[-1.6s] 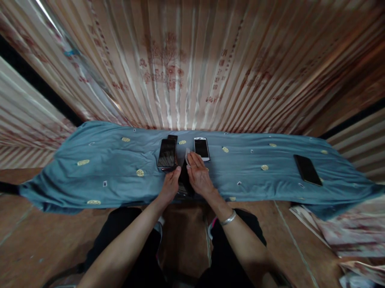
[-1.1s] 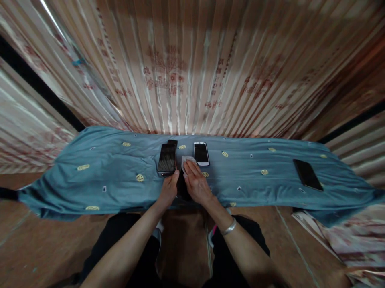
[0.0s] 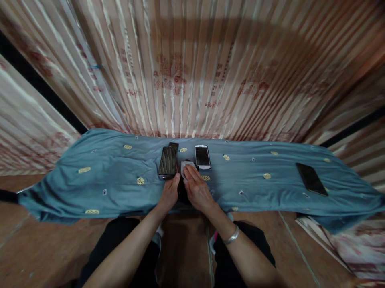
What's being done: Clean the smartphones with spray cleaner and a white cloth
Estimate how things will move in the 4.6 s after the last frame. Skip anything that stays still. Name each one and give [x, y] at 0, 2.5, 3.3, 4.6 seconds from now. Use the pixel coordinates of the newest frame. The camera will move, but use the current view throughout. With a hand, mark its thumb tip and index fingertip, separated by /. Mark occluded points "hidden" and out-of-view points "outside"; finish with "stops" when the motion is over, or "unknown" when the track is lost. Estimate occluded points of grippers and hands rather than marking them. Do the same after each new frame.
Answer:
white cloth: [186, 167] [183, 165] [172, 158] [183, 161]
right hand: [185, 181]/[181, 166] [175, 179]/[175, 163] [169, 171]/[166, 158] [182, 173]/[179, 160]

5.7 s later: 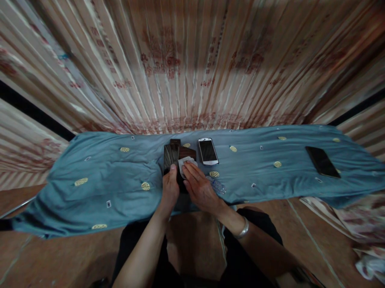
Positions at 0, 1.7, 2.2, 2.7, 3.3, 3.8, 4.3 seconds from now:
black smartphone: [185, 168] [179, 164] [176, 164] [174, 164] stops
white cloth: [186, 165] [174, 174] [177, 174] [178, 172] [178, 176] [180, 174] [175, 180]
left hand: [177, 162]/[182, 174] [155, 159]/[174, 169] [150, 157]/[174, 162] unknown
right hand: [184, 183]/[178, 166] [174, 199]/[166, 185] [179, 194]/[170, 181] [180, 191]/[171, 178] [180, 194]/[171, 181] [183, 190]/[174, 178] [178, 200]/[168, 188]

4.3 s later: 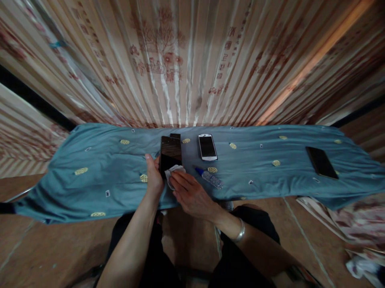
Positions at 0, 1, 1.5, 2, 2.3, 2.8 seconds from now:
black smartphone: [171, 158] [180, 160] [182, 161] [184, 163] [185, 164] [185, 166]
white cloth: [173, 173] [174, 166] [177, 164] [180, 162] stops
left hand: [146, 149]/[170, 153] [156, 153]/[174, 161] unknown
right hand: [175, 192]/[166, 180] [174, 185]/[166, 173] [177, 183]/[169, 171] [180, 180]/[172, 166] [178, 181]/[170, 169] [182, 176]/[173, 166]

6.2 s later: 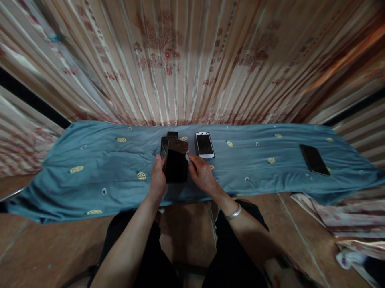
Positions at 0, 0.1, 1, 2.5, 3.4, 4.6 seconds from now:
black smartphone: [176, 162] [177, 162] [173, 159] [167, 154] [168, 152] [177, 154]
white cloth: [188, 157] [188, 157] [183, 162] [181, 167] [173, 171] [175, 165]
left hand: [159, 152]/[175, 157] [160, 152]/[174, 157] [154, 150]/[170, 154] [156, 150]/[161, 156] [159, 152]/[164, 152] [168, 152]/[174, 156]
right hand: [189, 162]/[183, 155] [189, 162]/[183, 154] [185, 167]/[178, 160] [182, 174]/[176, 167] [174, 178]/[167, 171] [181, 176]/[170, 168]

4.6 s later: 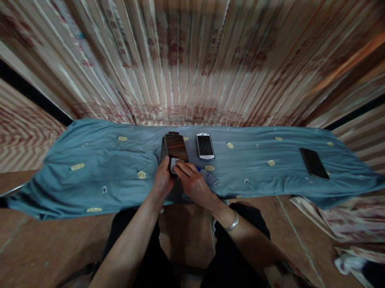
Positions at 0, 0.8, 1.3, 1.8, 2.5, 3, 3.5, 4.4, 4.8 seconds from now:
black smartphone: [177, 154] [180, 156] [184, 158] [187, 162] [190, 167] [188, 167] [186, 158] [188, 167] [190, 168]
white cloth: [175, 165] [176, 166] [178, 163] [186, 154] [194, 147] [193, 148] [180, 158] [189, 148] [192, 147]
left hand: [169, 152]/[175, 156] [169, 151]/[176, 159] [173, 154]/[179, 160] [176, 161]/[182, 161] [184, 160]/[188, 171] [183, 156]/[191, 168] [171, 156]/[180, 155] [181, 157]/[189, 158] [182, 157]/[190, 160]
right hand: [180, 176]/[170, 168] [180, 178]/[169, 170] [182, 175]/[173, 167] [189, 168]/[180, 157] [197, 162]/[189, 148] [195, 163]/[186, 151] [179, 176]/[170, 166] [192, 158]/[185, 150] [198, 155]/[188, 144]

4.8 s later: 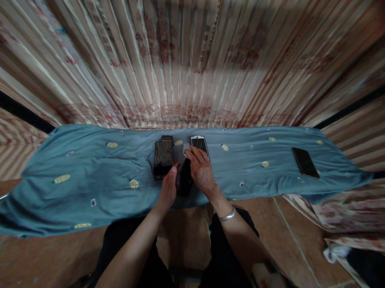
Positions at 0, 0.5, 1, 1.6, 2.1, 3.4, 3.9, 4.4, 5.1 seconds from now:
black smartphone: [185, 175] [187, 174] [185, 169] [178, 165] [174, 163] [174, 163] [179, 164] stops
white cloth: [186, 153] [190, 150] [196, 149] [189, 156] [183, 165] [170, 178] [173, 174] [169, 176] [170, 176]
left hand: [176, 165]/[184, 166] [176, 164]/[187, 166] [170, 162]/[181, 164] [162, 156]/[176, 161] [155, 158]/[170, 156] [157, 157]/[172, 161] [163, 158]/[176, 157] [160, 159]/[173, 157] [161, 158]/[176, 161]
right hand: [193, 161]/[183, 150] [197, 160]/[188, 149] [201, 158]/[192, 147] [191, 165]/[184, 156] [187, 173]/[178, 166] [174, 187]/[167, 183] [178, 183]/[171, 177] [173, 191]/[165, 184] [174, 188]/[168, 181]

